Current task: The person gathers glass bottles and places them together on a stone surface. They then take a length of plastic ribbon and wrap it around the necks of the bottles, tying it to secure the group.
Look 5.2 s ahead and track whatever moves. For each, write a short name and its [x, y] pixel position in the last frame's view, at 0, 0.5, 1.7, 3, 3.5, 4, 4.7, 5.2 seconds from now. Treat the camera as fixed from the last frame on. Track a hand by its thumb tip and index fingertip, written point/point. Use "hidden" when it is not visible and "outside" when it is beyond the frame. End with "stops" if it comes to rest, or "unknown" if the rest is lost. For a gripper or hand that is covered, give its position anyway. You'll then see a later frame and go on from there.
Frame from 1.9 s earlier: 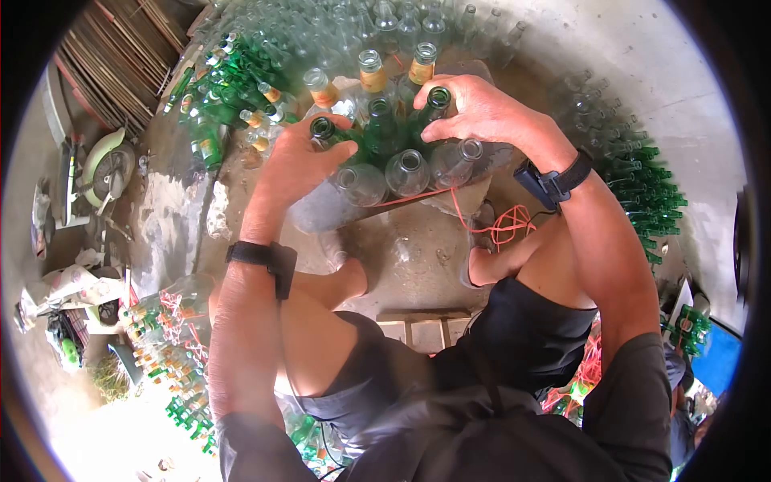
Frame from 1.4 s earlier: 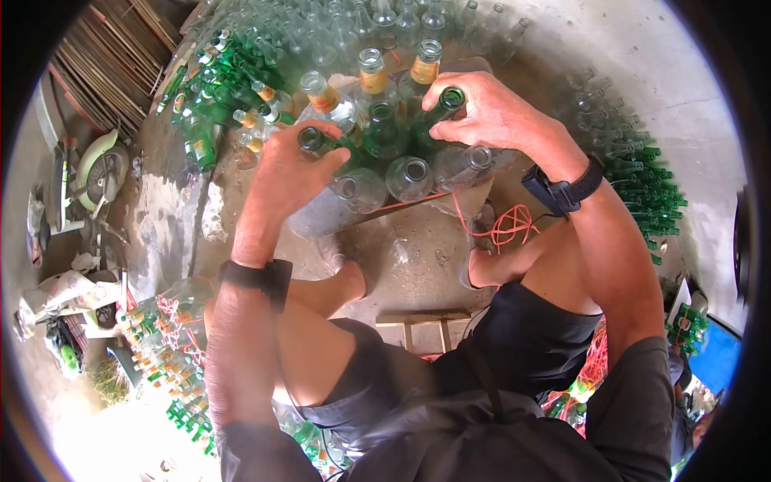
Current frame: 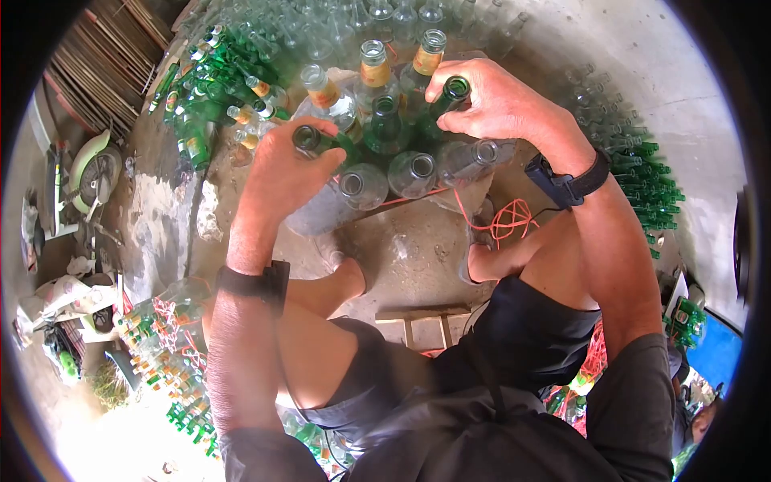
plain green glass bottle: [437, 113] [457, 109] stops
left hand: [335, 154]/[332, 134] [337, 153]/[332, 131] [340, 156]/[333, 135] [340, 157]/[326, 133] [335, 159]/[318, 126] [274, 163]/[276, 118] [260, 153]/[257, 108] [228, 136]/[221, 108]
right hand: [450, 120]/[439, 100] [470, 117]/[462, 97] [431, 97]/[446, 71] [361, 123]/[381, 107] [361, 143]/[375, 107] [385, 63]/[413, 75] [400, 475]/[450, 451] [418, 449]/[431, 425]

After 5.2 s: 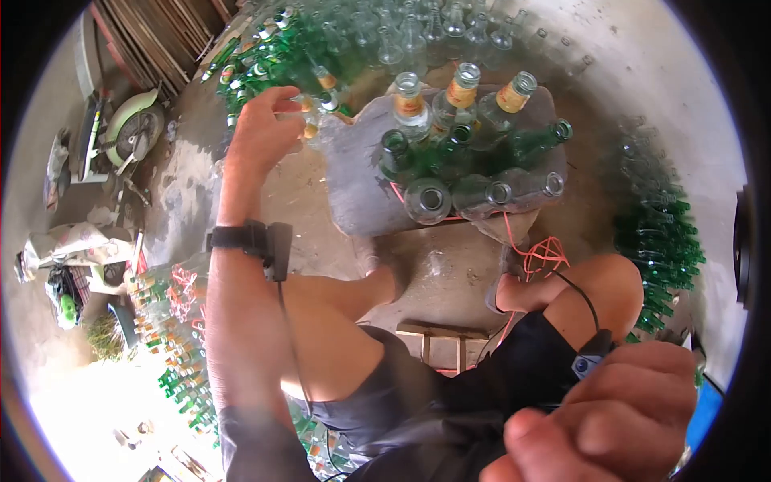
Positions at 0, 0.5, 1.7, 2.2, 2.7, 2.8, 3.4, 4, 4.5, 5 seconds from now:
green bottle with white neck label: [337, 110] [337, 110] [346, 90] [300, 10] hidden hidden [581, 209] [548, 142] [534, 123] [537, 126]
left hand: [299, 120]/[294, 91] [319, 106]/[314, 87] [331, 72]/[326, 69] outside unknown
right hand: [496, 451]/[523, 427] [469, 337]/[485, 316] [460, 264]/[486, 268] [505, 146]/[520, 149] [521, 45]/outside unknown

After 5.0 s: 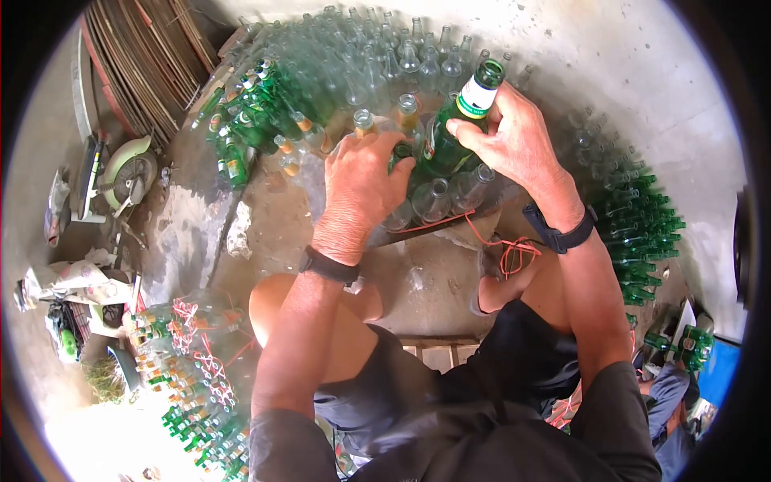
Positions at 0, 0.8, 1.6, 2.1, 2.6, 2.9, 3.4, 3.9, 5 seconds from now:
green bottle with white neck label: [457, 128] [448, 142] [439, 153] [437, 156] [437, 156] [435, 160] [432, 162] [440, 154] [440, 154]
left hand: [405, 166]/[401, 142] [407, 161]/[397, 143] [404, 159]/[399, 140] [405, 159]/[400, 138] [405, 159]/[400, 138] [404, 159]/[400, 136] [404, 158]/[400, 135] [409, 156]/[402, 132] [403, 149]/[393, 125]
right hand: [457, 125]/[474, 102] [451, 151]/[456, 120] [447, 161]/[451, 135] [440, 152]/[445, 127] [443, 149]/[444, 124] [442, 157]/[447, 138] [433, 147]/[449, 136] [461, 114]/[466, 111] [475, 232]/[477, 232]

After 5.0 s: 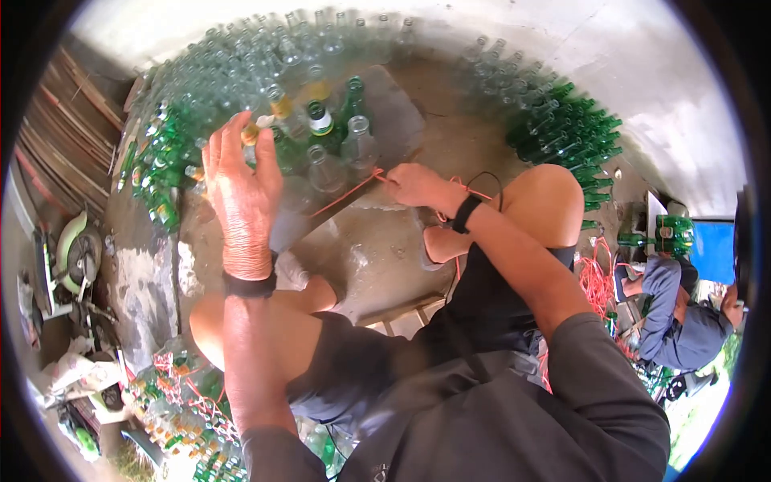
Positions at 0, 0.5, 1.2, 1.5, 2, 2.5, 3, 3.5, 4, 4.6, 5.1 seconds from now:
red plastic ribbon: [381, 176] [386, 169] [377, 160] [369, 150] [347, 138] [340, 134] [343, 128] [354, 120] [363, 129] [362, 134] [360, 148]
left hand: [265, 133]/[250, 115] [363, 184]/[350, 155] [387, 161]/[341, 126] [382, 148]/[346, 124] [374, 145]/[347, 125] [369, 146]/[349, 126] [368, 142]/[352, 126] [367, 145]/[350, 127] [367, 146]/[351, 128] [366, 156]/[343, 131] [384, 176]/[377, 144]
right hand: [390, 190]/[393, 189] [411, 156]/[418, 158] [400, 140]/[415, 136] [393, 134]/[403, 130] [370, 122]/[374, 118] [344, 110]/[357, 102] [357, 105]/[372, 91] [378, 114]/[389, 112] [383, 129]/[392, 127] [395, 137]/[397, 135] [410, 162]/[417, 157]

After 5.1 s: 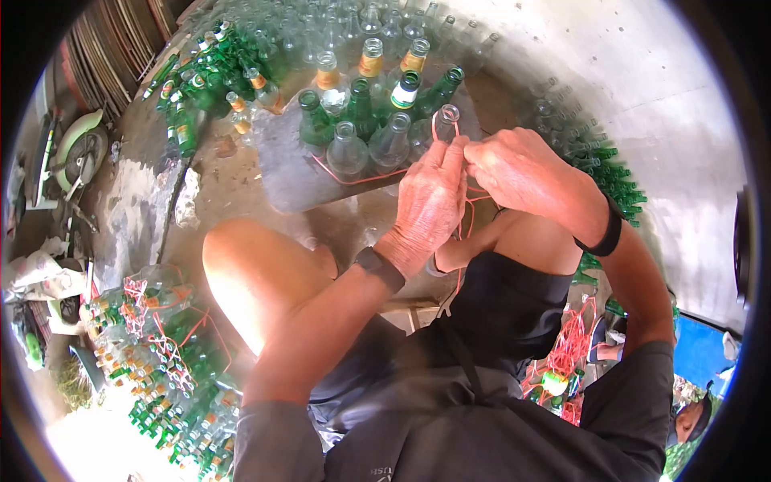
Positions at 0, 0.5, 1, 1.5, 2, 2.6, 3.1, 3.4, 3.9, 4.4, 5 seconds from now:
red plastic ribbon: [458, 135] [481, 143] [493, 119] [493, 122] [446, 79] [312, 104] [289, 108] [307, 113] [316, 125] [324, 134] [337, 145]
left hand: [456, 170]/[464, 138] [456, 162]/[455, 160] [430, 155]/[442, 155] [424, 154]/[435, 151] [418, 154]/[430, 152] [383, 153]/[405, 149] [372, 153]/[397, 150] [371, 152]/[398, 151] [369, 145]/[395, 145] [370, 141]/[394, 142] [389, 143]/[391, 134]
right hand: [484, 167]/[492, 164] [532, 138]/[545, 135] [571, 95]/[580, 103] [574, 97]/[581, 105] [517, 29]/[514, 43] [364, 26]/[380, 30] [336, 41]/[349, 40] [355, 42]/[371, 41] [371, 44]/[384, 51] [418, 41]/[418, 51] [451, 67]/[432, 57]

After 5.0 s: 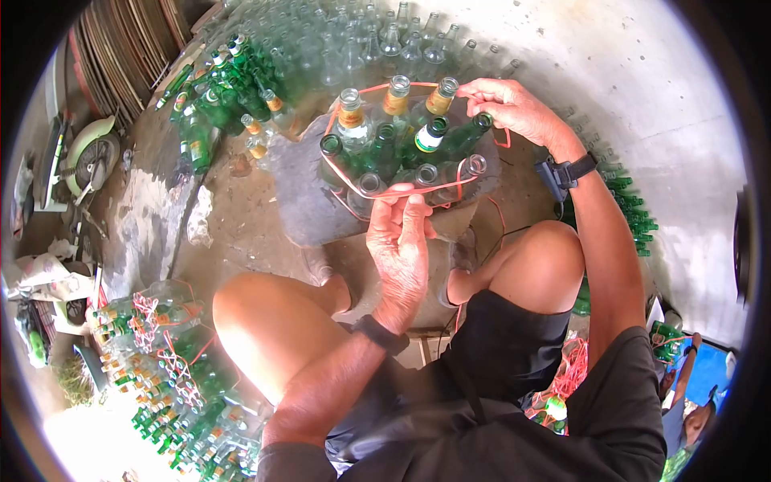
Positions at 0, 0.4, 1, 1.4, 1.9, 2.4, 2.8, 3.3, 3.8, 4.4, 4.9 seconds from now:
left hand: [414, 196]/[415, 185] [429, 198]/[411, 177] [431, 195]/[415, 172] [430, 193]/[411, 173] [433, 201]/[409, 179] [476, 207]/[454, 170] [474, 182]/[456, 156] stops
right hand: [477, 108]/[458, 94] [493, 136]/[467, 104] [487, 138]/[473, 107] [485, 140]/[475, 112] [483, 139]/[502, 132] [483, 139]/[491, 135] [485, 139]/[492, 138] [488, 145]/[494, 148] [493, 170]/[497, 169] [486, 202]/[490, 199] [484, 210]/[489, 206]

